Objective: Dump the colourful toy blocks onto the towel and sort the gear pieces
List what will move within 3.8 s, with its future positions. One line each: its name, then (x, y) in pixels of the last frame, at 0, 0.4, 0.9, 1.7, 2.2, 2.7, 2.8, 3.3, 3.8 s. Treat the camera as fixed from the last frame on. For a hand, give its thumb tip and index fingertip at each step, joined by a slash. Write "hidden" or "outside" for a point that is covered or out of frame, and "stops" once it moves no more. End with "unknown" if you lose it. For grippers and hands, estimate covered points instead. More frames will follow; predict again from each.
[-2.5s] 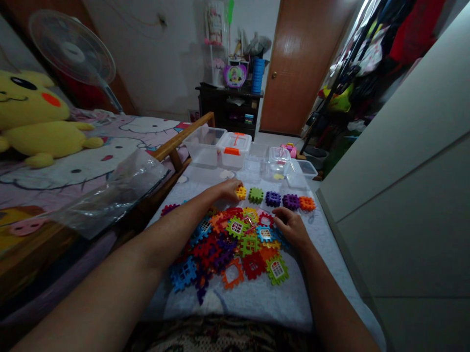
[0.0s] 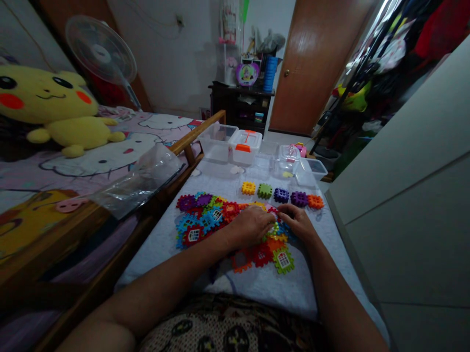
left hand: (272, 225)/(273, 227) (255, 210)/(258, 206) (234, 213)/(235, 204) (242, 224)/(237, 213) (228, 196)/(232, 179) (226, 194)/(232, 187) stops

